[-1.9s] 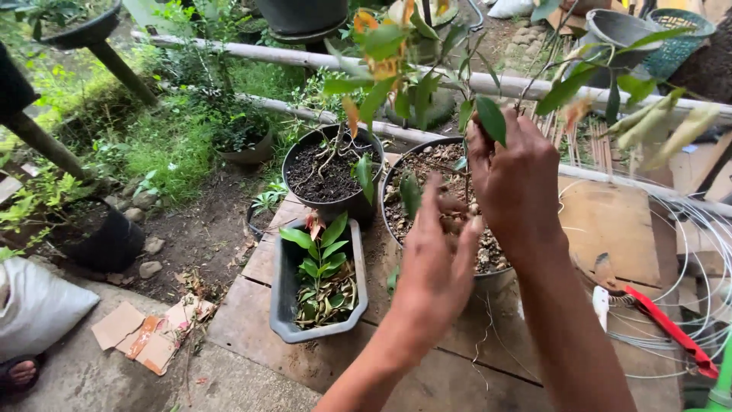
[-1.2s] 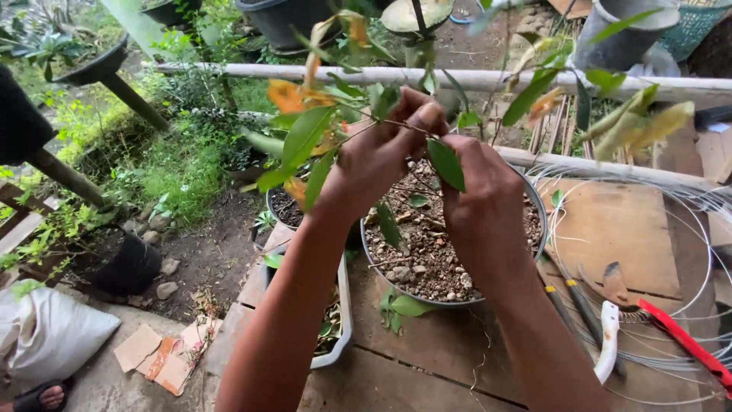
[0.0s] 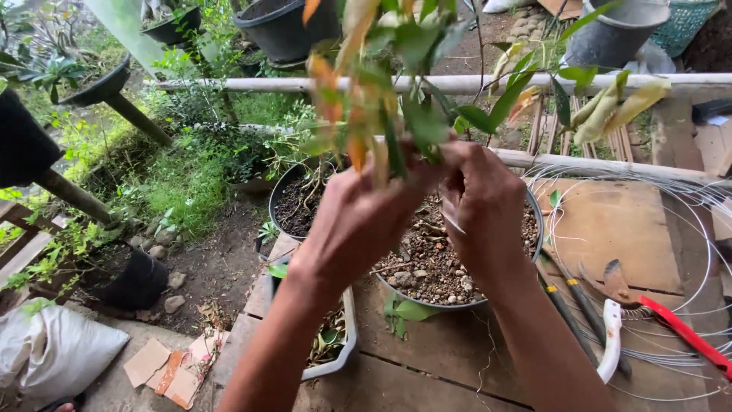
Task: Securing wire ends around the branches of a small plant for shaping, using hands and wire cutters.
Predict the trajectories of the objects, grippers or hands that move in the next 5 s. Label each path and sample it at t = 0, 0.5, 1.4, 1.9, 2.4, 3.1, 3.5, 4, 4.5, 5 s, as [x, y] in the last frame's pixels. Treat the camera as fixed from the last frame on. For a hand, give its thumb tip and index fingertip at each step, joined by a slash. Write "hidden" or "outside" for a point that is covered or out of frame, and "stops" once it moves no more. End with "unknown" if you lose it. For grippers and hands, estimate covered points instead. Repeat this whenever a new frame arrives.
small plant with green and orange leaves: [446, 114] [445, 109] [445, 120] [442, 119] [438, 125] [436, 134] [434, 129] [443, 118] [450, 103] [443, 92]
left hand: [410, 168]/[457, 153] [420, 119]/[420, 114] [416, 132]/[413, 123] [414, 144]/[413, 131] [418, 148]/[413, 140] [418, 158]/[423, 141] [431, 160]/[452, 126] [419, 122]/[441, 113] [382, 118]/[415, 82] [411, 102]/[368, 136]
right hand: [450, 177]/[444, 159] [412, 168]/[426, 162] [430, 160]/[437, 157] [433, 149]/[440, 156] [435, 147]/[431, 165] [430, 146]/[432, 158] [426, 152]/[434, 158] [419, 161]/[433, 144] [445, 150]/[444, 163] [422, 148]/[434, 148]

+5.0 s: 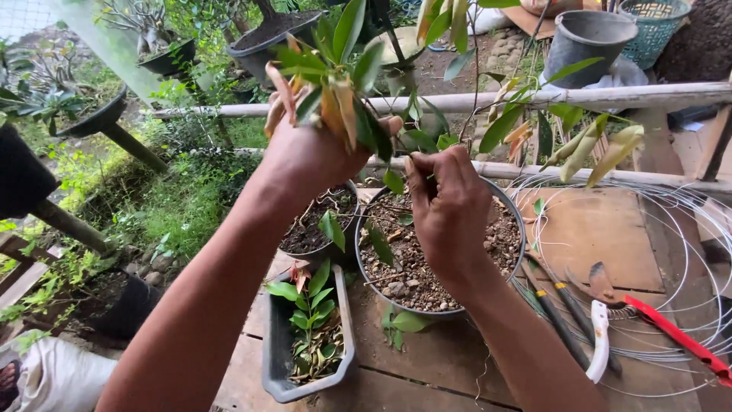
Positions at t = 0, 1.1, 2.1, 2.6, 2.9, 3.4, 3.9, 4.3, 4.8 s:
small plant with green and orange leaves: [423, 114] [445, 114] [438, 111] [426, 97] [410, 101] [410, 108] [407, 115] [406, 110] [411, 105]
left hand: [395, 125]/[357, 157] [359, 161]/[360, 144] [360, 72]/[359, 11] [294, 200]/[272, 211] [393, 128]/[391, 105] [367, 89]/[387, 98] [370, 118]/[391, 113] [416, 134]/[407, 109] [408, 133]/[391, 112]
right hand: [408, 166]/[418, 165] [409, 160]/[423, 139] [392, 140]/[400, 132] [403, 136]/[410, 139] [399, 124]/[406, 131] [375, 134]/[388, 131] [406, 111]/[416, 113] [397, 113]/[406, 108] [391, 109]/[400, 117]

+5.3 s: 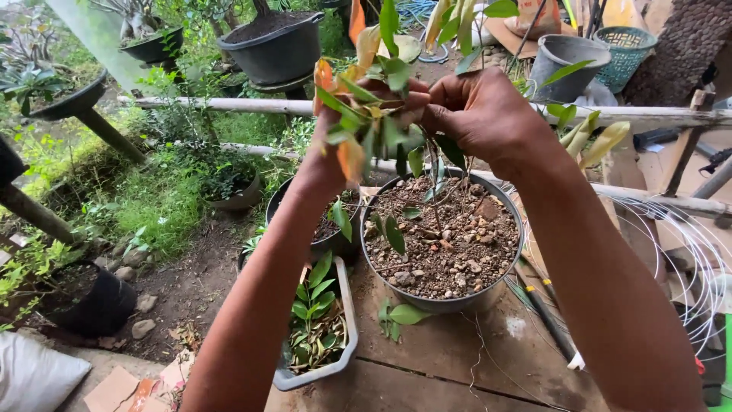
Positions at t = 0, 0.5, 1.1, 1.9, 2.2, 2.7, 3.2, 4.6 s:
small plant with green and orange leaves: [429, 97] [433, 97] [433, 99] [443, 90] [441, 91] [448, 97] [441, 97] [446, 91]
left hand: [329, 78]/[411, 82] [417, 115]/[348, 26] [405, 105]/[366, 33] [409, 99]/[422, 78] [394, 101]/[427, 63] [410, 107]/[430, 46] [363, 109]/[388, 87] [365, 138]/[367, 130]
right hand: [405, 107]/[409, 120] [411, 106]/[422, 121] [411, 120]/[409, 102] [407, 106]/[408, 107] [402, 116]/[403, 116] [402, 122]/[412, 114] [402, 116]/[408, 118] [425, 84]/[423, 92]

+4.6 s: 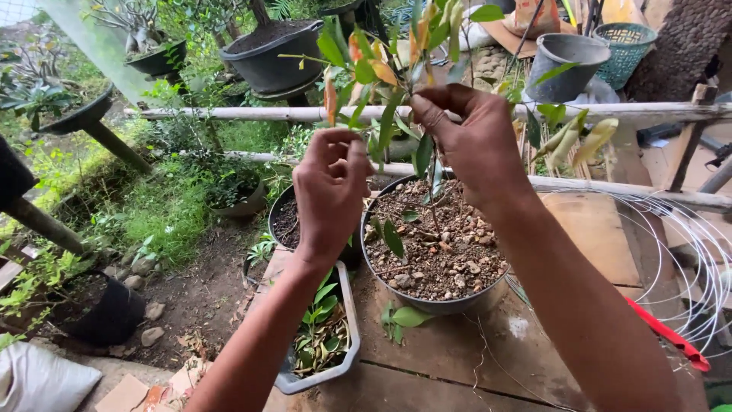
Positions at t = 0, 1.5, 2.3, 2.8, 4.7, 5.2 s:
small plant with green and orange leaves: [435, 97] [459, 114] [467, 126] [478, 119] [485, 123] [490, 131]
left hand: [358, 144]/[360, 137] [422, 171]/[414, 150] [414, 193]/[410, 175] [425, 206]/[382, 147] outside [433, 251]/[416, 223]
right hand: [414, 91]/[413, 98] [416, 202]/[422, 189] [422, 197]/[422, 186] [427, 186]/[426, 169] [443, 190]/[447, 186] [439, 196]/[445, 182]

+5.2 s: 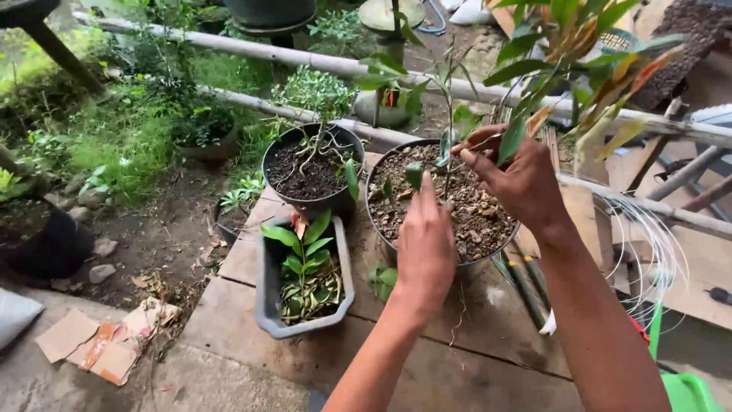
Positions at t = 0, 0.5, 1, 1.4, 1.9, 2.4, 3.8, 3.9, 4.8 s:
small plant with green and orange leaves: [526, 97] [525, 89] [531, 90] [531, 110] [521, 127] [512, 144] [510, 133] [510, 127] [499, 128]
left hand: [444, 209]/[430, 180] [458, 166]/[452, 166] [453, 158]/[453, 167] [452, 158]/[455, 167] [450, 159]/[452, 161] [451, 159]/[456, 164] [454, 157]/[458, 163] [453, 158]/[457, 165] [459, 172]/[440, 153]
right hand: [462, 156]/[469, 143] [453, 157]/[460, 152] [456, 157]/[469, 151] [452, 153]/[467, 146] [450, 167]/[448, 156] [455, 171]/[448, 167] [463, 194]/[460, 186] [465, 197]/[461, 185] [468, 197]/[492, 157]

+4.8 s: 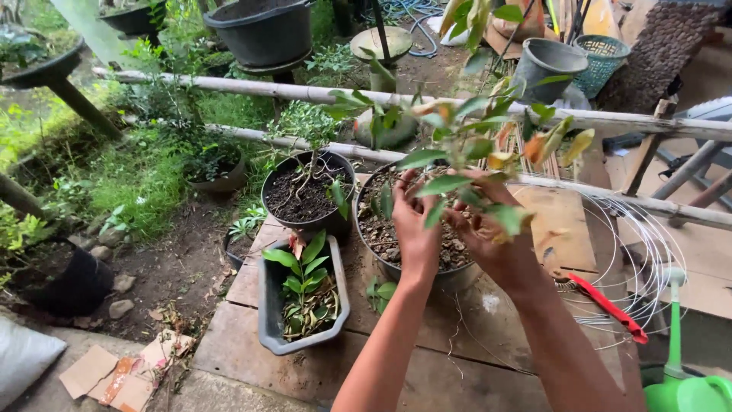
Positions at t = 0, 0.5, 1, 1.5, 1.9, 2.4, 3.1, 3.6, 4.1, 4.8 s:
round grey pot with gravelly soil: [421, 227] [436, 220] [433, 221] [434, 224] [424, 224] stops
small plant with green and orange leaves: [463, 143] [458, 142] [440, 150] [427, 155] [429, 165] [419, 154] [417, 146] [426, 148] stops
left hand: [434, 186]/[417, 169] [427, 254]/[412, 265] [371, 242]/[366, 246] [358, 201]/[349, 200] [369, 203]/[360, 194] [370, 170]/[374, 170] [363, 157]/[371, 165] [379, 184]/[379, 180] [380, 170]/[385, 174] [371, 169]/[380, 169]
right hand: [438, 208]/[457, 170] [499, 189]/[501, 180] [505, 217]/[498, 205] [469, 270]/[494, 257] [450, 248]/[453, 241] [406, 195]/[396, 179] [396, 190]/[388, 181] [431, 255]/[427, 239] [440, 200]/[449, 172] [424, 190]/[429, 166]

